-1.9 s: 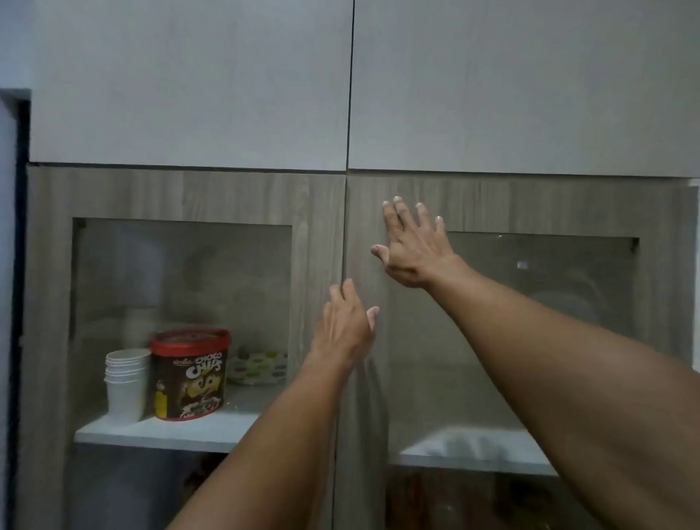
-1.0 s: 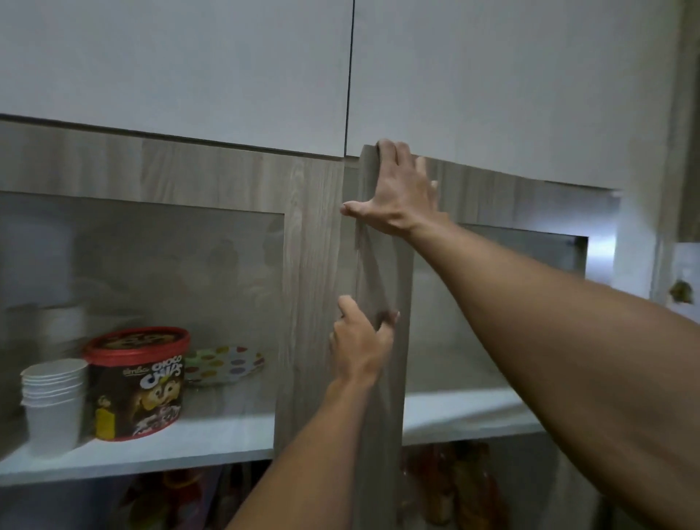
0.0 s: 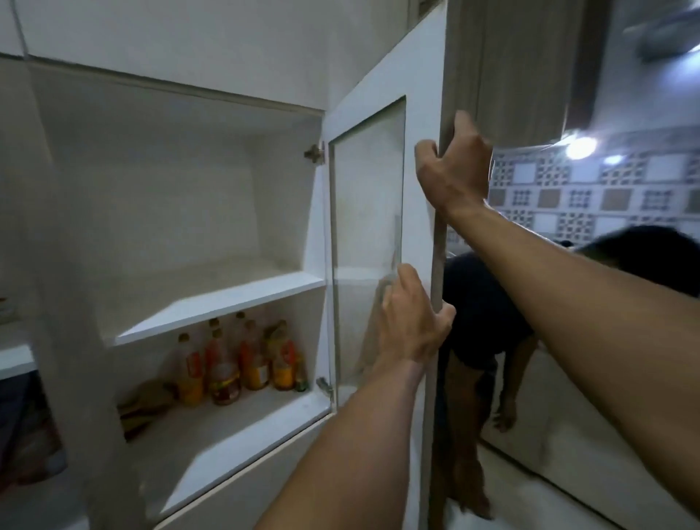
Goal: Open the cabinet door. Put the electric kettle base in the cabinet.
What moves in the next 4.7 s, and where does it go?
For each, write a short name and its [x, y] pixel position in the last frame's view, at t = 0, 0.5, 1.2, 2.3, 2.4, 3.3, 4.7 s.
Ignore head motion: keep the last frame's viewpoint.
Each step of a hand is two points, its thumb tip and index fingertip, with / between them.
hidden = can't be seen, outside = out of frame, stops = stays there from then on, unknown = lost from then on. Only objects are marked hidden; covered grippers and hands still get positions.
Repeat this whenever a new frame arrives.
wood-framed glass cabinet door: [370, 273] [407, 272] [411, 266] stops
left hand: [450, 300]/[423, 284] [529, 289]/[512, 273] [481, 261]/[476, 254] outside outside outside outside
right hand: [429, 143]/[438, 146] [546, 155]/[550, 166] [508, 166]/[522, 159] outside outside outside outside

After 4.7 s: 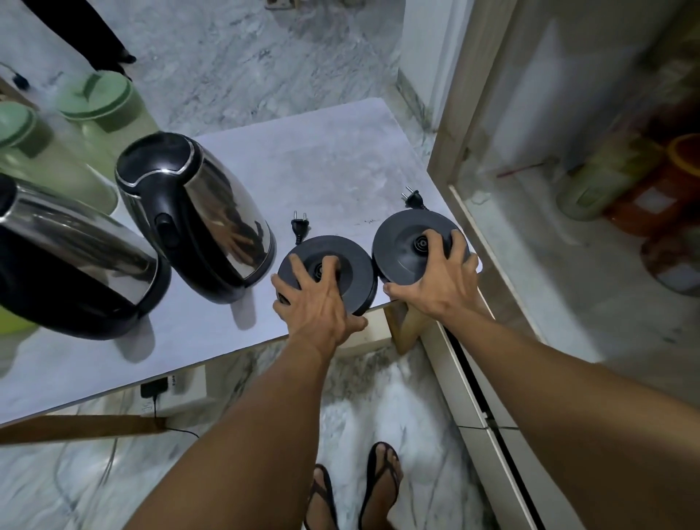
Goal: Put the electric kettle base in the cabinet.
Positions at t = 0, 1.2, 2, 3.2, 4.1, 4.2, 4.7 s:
round black kettle base: [327, 275] [331, 277] [367, 184] hidden hidden hidden hidden
round black kettle base: [419, 247] [426, 253] [546, 207] hidden hidden hidden hidden
left hand: [366, 322]/[333, 266] [363, 324]/[326, 262] [373, 284]/[355, 159] unknown
right hand: [386, 285]/[426, 236] [386, 283]/[433, 241] [449, 251]/[572, 181] unknown

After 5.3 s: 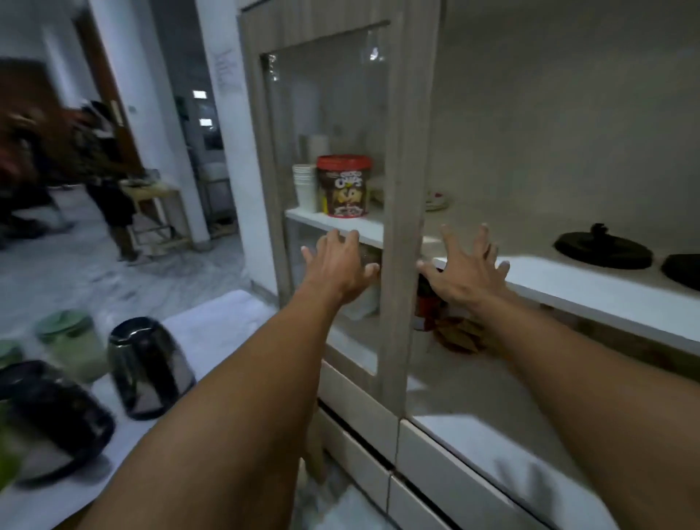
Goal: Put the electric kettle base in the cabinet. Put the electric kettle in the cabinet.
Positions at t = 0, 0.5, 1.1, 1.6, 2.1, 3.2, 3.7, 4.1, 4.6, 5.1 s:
steel electric kettle with black lid: [46, 421] [46, 421] [30, 414] [47, 401] [34, 325] [634, 172] [618, 171] [615, 184] [619, 188] [615, 190]
steel electric kettle with silver-rimmed lid: [150, 366] [150, 366] [139, 362] [141, 366] [165, 325] outside outside outside outside outside
left hand: [378, 264]/[355, 233] [94, 371]/[62, 356] [71, 388]/[53, 413] [55, 385]/[58, 396] [37, 294]/[52, 312] [680, 100]/[664, 130] [653, 131]/[641, 150] [646, 149]/[628, 168] [658, 151]/[635, 170] [634, 181]/[627, 190]
right hand: [418, 259]/[445, 225] [147, 355]/[175, 312] [129, 368]/[156, 359] [131, 360]/[143, 359] [153, 310]/[156, 312] outside outside outside outside outside

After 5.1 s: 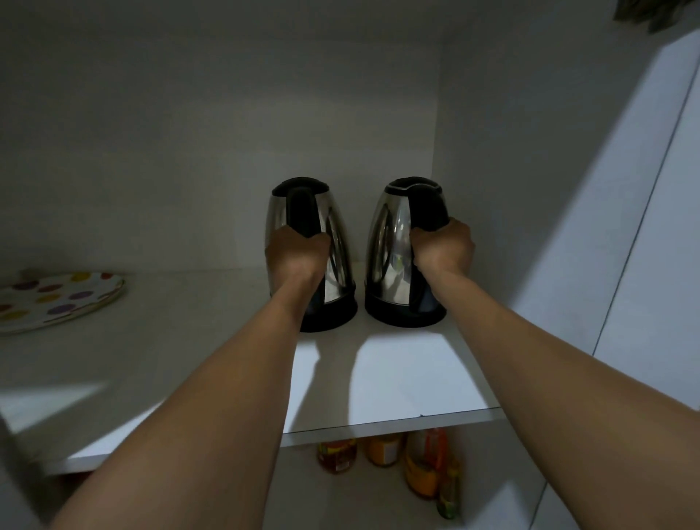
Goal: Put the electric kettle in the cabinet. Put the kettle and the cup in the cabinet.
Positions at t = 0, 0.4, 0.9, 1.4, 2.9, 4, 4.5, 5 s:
large lime-green pitcher: hidden hidden hidden hidden hidden hidden [282, 343] [210, 272]
small jug with green lid: hidden hidden hidden hidden hidden hidden [28, 420] [100, 300]
left hand: [321, 238]/[319, 248] [332, 243]/[292, 239] [273, 352]/[215, 324] unknown
right hand: [418, 227]/[422, 232] [411, 236]/[438, 230] [389, 303]/[401, 266] unknown

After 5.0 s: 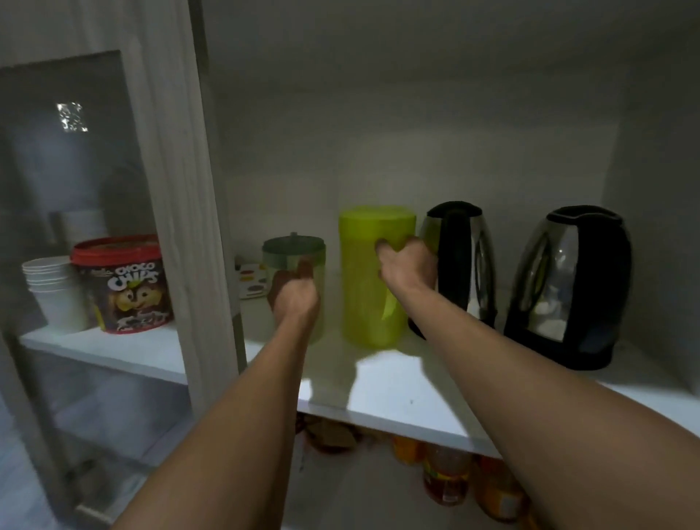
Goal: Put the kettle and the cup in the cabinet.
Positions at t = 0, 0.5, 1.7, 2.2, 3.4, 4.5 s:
large lime-green pitcher: [376, 275] [376, 248] [384, 238] stops
small jug with green lid: [294, 284] [313, 253] stops
left hand: [300, 257]/[306, 282] [318, 233]/[316, 251] [334, 263]/[328, 288] outside unknown
right hand: [377, 238]/[385, 248] [377, 221]/[392, 227] [384, 268]/[409, 270] outside/[79, 419] unknown

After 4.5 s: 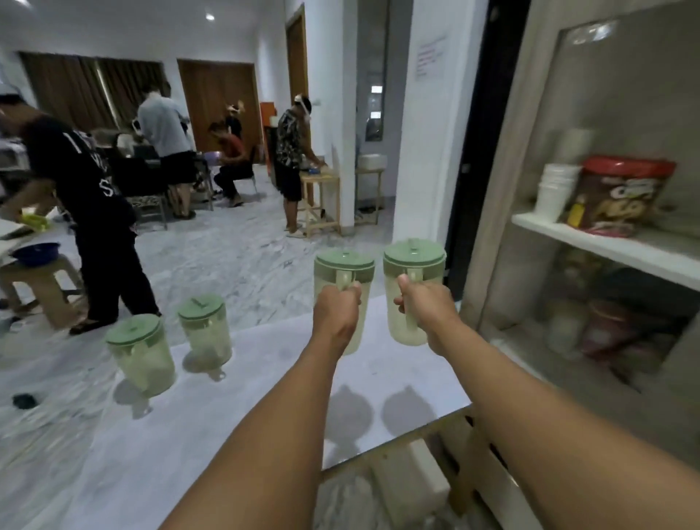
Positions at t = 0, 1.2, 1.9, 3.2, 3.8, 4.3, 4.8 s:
small jug with green lid: [343, 295] outside outside outside hidden hidden hidden
small jug with green lid: [415, 290] outside outside outside hidden hidden hidden
left hand: [353, 283]/[359, 296] outside outside outside/[669, 249] [166, 284]/[152, 285] [135, 355]/[106, 360] [154, 345]/[125, 360]
right hand: [403, 277]/[398, 289] outside outside outside [243, 281]/[259, 264] [199, 332]/[223, 322] [200, 327]/[219, 330]

